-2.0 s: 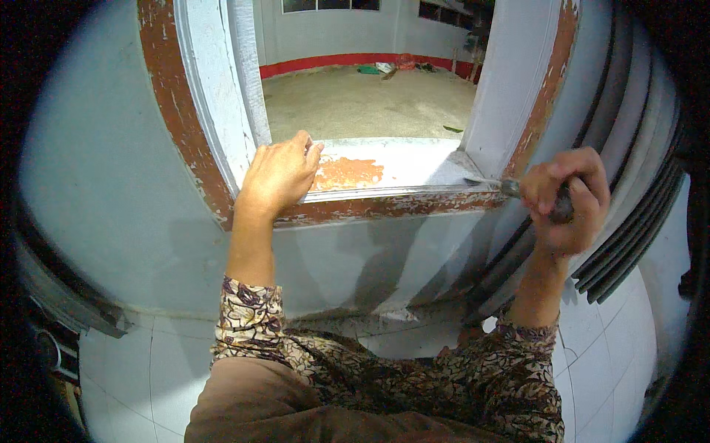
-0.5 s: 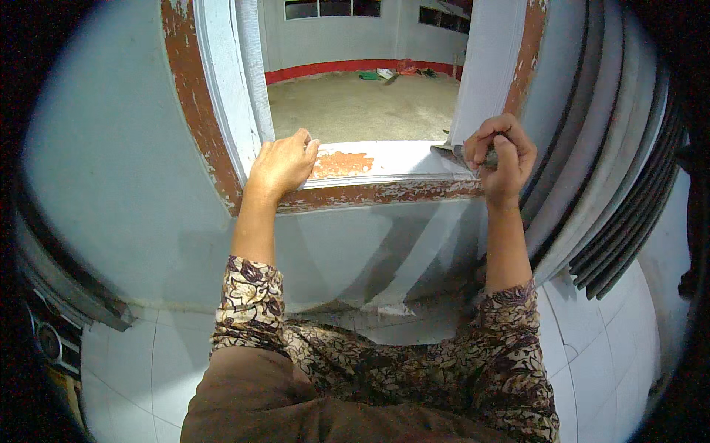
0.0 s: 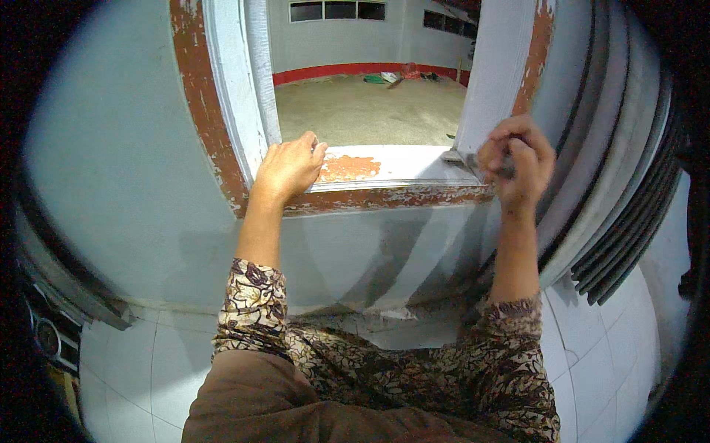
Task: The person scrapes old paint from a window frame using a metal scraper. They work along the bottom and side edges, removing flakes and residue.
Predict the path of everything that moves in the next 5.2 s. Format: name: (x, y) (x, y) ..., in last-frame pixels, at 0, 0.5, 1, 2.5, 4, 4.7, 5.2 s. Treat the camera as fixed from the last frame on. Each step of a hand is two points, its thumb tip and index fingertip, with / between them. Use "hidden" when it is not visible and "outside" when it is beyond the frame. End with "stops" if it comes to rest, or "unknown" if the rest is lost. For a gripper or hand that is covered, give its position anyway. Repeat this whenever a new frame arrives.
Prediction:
metal paint scraper with grey handle: (479, 163) (468, 162) (446, 178) (448, 146) (488, 158) (454, 187) (444, 176)
left hand: (322, 147)/(308, 148) (322, 146)/(308, 147) (322, 148)/(308, 151) (329, 150)/(315, 153) (330, 125)/(320, 116) (481, 183)/(462, 168) (468, 173)/(451, 164)
right hand: (510, 139)/(494, 135) (497, 148)/(481, 145) (495, 163)/(476, 161) (500, 131)/(483, 125) (536, 129)/(514, 121) (512, 160)/(482, 160) (509, 145)/(481, 142)

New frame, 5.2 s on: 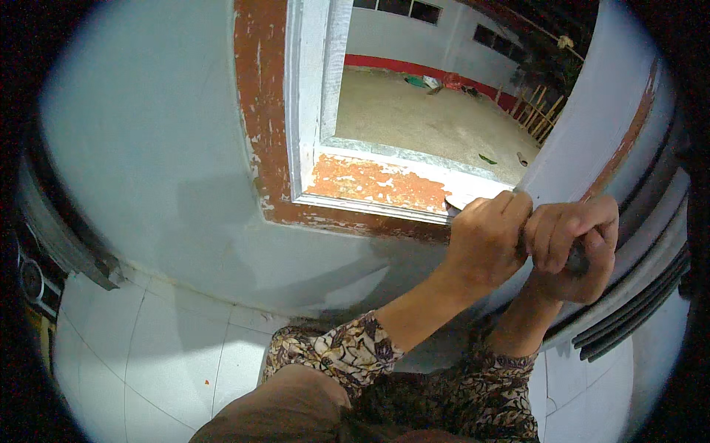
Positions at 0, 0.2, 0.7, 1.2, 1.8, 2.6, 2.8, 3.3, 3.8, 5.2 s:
metal paint scraper with grey handle: (516, 233) (512, 221) (508, 220) (395, 157) (352, 173) (320, 167) (345, 157) (343, 156) (341, 160) (354, 159)
left hand: (530, 229)/(519, 216) (532, 220)/(518, 209) (524, 214)/(515, 200) (447, 142)/(433, 168) (393, 141)/(382, 177) (366, 143)/(361, 169) (393, 143)/(380, 167) (388, 141)/(378, 167) (391, 145)/(380, 171) (404, 145)/(390, 170)
right hand: (597, 231)/(575, 220) (596, 223)/(574, 212) (588, 216)/(561, 203) (487, 158)/(485, 148) (459, 175)/(464, 176) (457, 173)/(460, 174) (457, 174)/(462, 173) (455, 173)/(459, 171) stops

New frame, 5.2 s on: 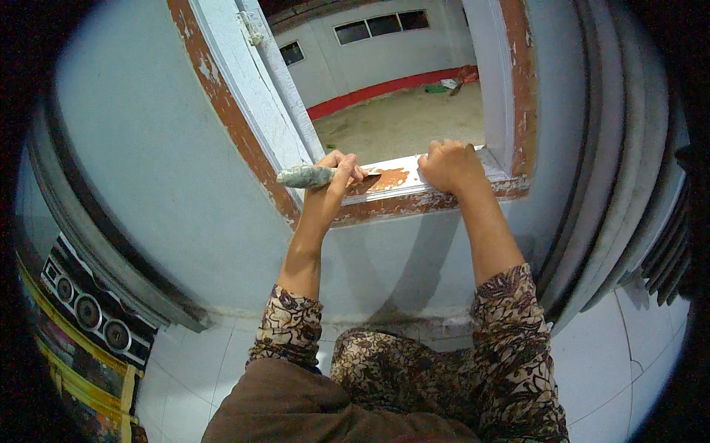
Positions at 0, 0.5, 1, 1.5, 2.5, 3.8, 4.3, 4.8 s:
metal paint scraper with grey handle: (326, 176) (335, 174) (344, 167) (346, 164) (353, 169) (409, 196) (416, 209) (407, 201)
left hand: (353, 155)/(356, 174) (361, 154)/(363, 171) (370, 149)/(372, 168) (374, 147)/(374, 166) (384, 151)/(382, 167) (421, 176)/(410, 182) (459, 216)/(452, 196) (458, 209)/(450, 193)
right hand: (425, 160)/(435, 156) (424, 158)/(435, 156) (424, 156)/(435, 154) (423, 157)/(433, 155) (423, 158)/(434, 157) (437, 145)/(433, 147) (420, 192)/(406, 193) (393, 165)/(386, 164)

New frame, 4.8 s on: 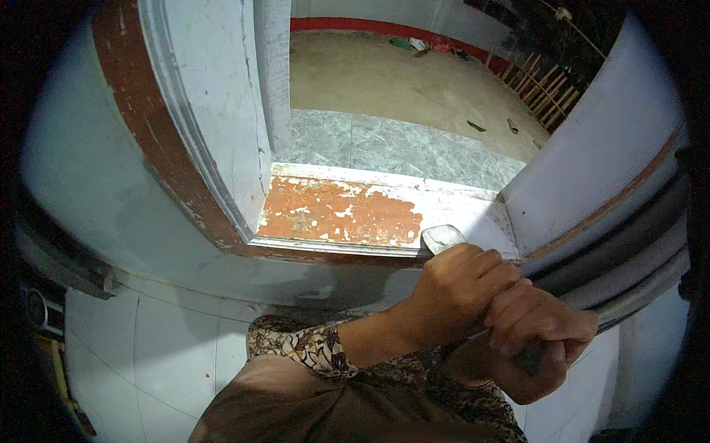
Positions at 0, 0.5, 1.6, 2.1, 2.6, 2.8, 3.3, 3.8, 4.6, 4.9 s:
metal paint scraper with grey handle: (483, 293) (477, 273) (475, 282) (467, 261) (469, 276) (469, 265) (462, 261) (453, 249) (423, 269) (413, 238)
left hand: (505, 290)/(504, 275) (504, 276)/(506, 258) (505, 277)/(501, 261) (507, 268)/(512, 245) (505, 279)/(514, 258) (503, 264)/(510, 242) (497, 262)/(504, 234) (491, 249)/(498, 223) (463, 250)/(472, 224) (444, 237)/(456, 210)
right hand: (565, 345)/(544, 321) (534, 328)/(519, 324) (528, 357)/(505, 339) (540, 330)/(528, 319) (544, 330)/(524, 335) (548, 312)/(526, 321) (550, 311)/(524, 310) (545, 296)/(518, 294) (501, 320)/(468, 314) (488, 274)/(457, 278)

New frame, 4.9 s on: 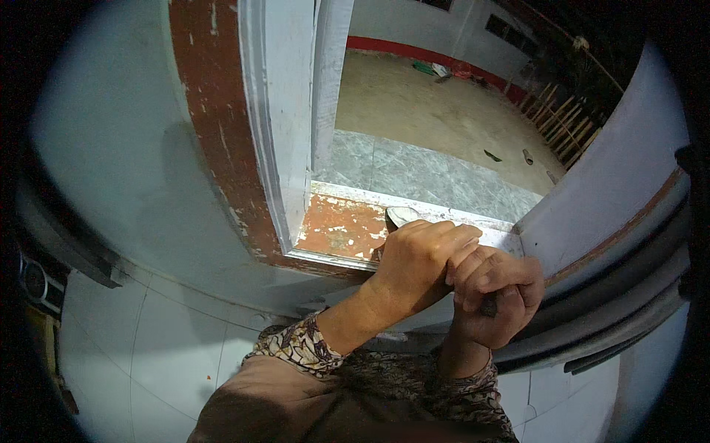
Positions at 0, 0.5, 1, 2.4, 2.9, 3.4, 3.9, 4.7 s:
metal paint scraper with grey handle: (439, 260) (428, 274) (429, 309) (552, 333) (552, 296) (552, 305) (550, 283) (542, 279)
left hand: (465, 262)/(477, 237) (446, 265)/(454, 247) (449, 283)/(461, 274) (453, 211)/(429, 200) stops
right hand: (506, 288)/(478, 293) (445, 305)/(433, 307) (430, 342)/(415, 345) (564, 348)/(553, 343) (583, 314)/(563, 312) (591, 316)/(573, 309) (591, 296)/(575, 294) (583, 286)/(569, 283)

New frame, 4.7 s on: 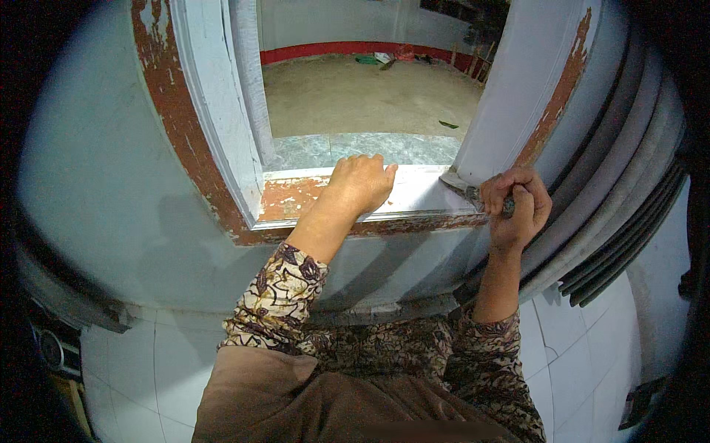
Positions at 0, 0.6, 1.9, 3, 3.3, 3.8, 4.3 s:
metal paint scraper with grey handle: (476, 195) (478, 215) (479, 226) (463, 191) (448, 173) (535, 258) (479, 254)
left hand: (393, 167)/(372, 172) (393, 167)/(372, 171) (391, 166)/(372, 169) (386, 165)/(366, 169) (380, 165)/(364, 168) (443, 205)/(447, 180) (343, 161)/(328, 154)
right hand: (520, 191)/(504, 192) (523, 216)/(510, 213) (518, 223)/(507, 216) (490, 188)/(480, 187) (462, 147)/(451, 145) (586, 293)/(569, 274) (516, 250)/(504, 245)

